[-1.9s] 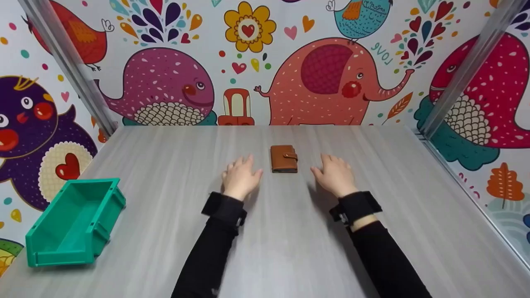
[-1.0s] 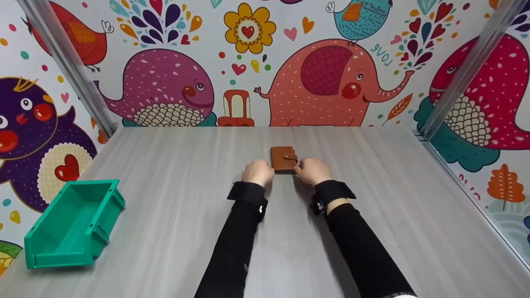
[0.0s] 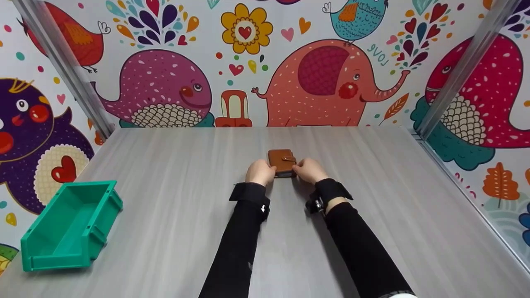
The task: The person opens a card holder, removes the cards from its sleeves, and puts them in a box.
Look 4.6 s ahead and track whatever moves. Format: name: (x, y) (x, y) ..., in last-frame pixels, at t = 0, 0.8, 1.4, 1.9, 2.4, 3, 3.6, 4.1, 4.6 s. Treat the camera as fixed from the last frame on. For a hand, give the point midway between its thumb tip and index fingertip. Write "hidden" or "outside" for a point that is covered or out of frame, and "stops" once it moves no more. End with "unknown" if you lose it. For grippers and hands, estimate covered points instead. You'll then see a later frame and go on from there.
brown leather card holder: (282, 163) (285, 165) (287, 184) (288, 201) (288, 211) stops
left hand: (274, 175) (277, 183) (277, 200) (276, 218) (275, 227) stops
right hand: (295, 175) (299, 177) (302, 198) (303, 216) (303, 226) (305, 229) (305, 229) (296, 216) (292, 215)

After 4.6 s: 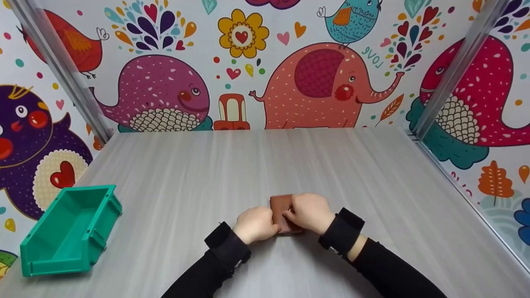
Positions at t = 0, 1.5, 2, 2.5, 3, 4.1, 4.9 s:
left hand: (273, 231) (273, 231) (274, 231) (273, 231) (273, 232) (280, 220) (302, 227)
right hand: (291, 216) (295, 212) (295, 213) (301, 209) (308, 208) (318, 217) (318, 216)

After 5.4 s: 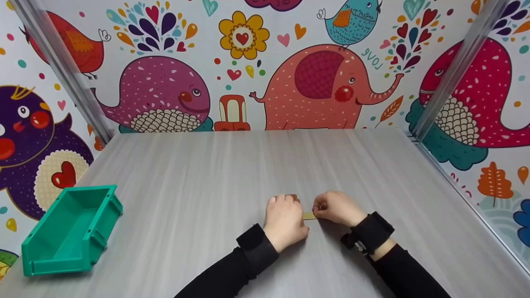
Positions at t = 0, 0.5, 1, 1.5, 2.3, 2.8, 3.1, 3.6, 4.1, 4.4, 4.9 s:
brown leather card holder: (287, 215) (289, 214) (287, 216) (285, 216) (277, 214) stops
left hand: (300, 226) (295, 219) (279, 216) (261, 217) (242, 224) stops
right hand: (317, 217) (317, 217) (317, 217) (317, 217) (319, 215) (319, 215) (319, 213) (318, 211) (314, 211) (306, 205) (296, 207)

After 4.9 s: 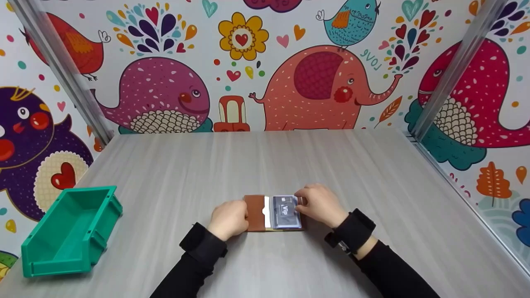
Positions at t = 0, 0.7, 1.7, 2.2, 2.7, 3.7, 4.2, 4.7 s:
left hand: (240, 224) (240, 226) (264, 215) (268, 216) (267, 217) (272, 215) stops

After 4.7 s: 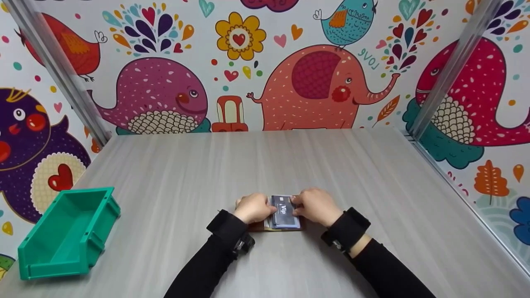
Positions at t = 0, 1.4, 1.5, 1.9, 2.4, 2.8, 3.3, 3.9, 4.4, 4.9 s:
black VIP card: (282, 210) (281, 210) (280, 210) (280, 211) (281, 211) (280, 211) (277, 210) (269, 210) (264, 209) (252, 207)
left hand: (271, 214) (268, 214) (268, 214) (268, 213) (270, 213) (268, 213) (266, 213) (257, 213) (253, 213) (241, 210)

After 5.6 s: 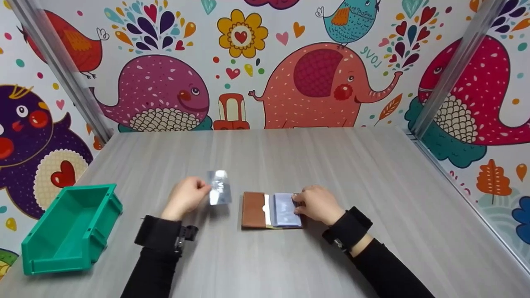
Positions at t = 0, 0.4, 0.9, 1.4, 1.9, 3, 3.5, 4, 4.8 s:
black VIP card: (219, 187) (192, 181) (149, 182) (111, 187) (86, 195) hidden (78, 226) (78, 226) hidden
left hand: (208, 194) (180, 189) (135, 189) (96, 195) (68, 204) unknown

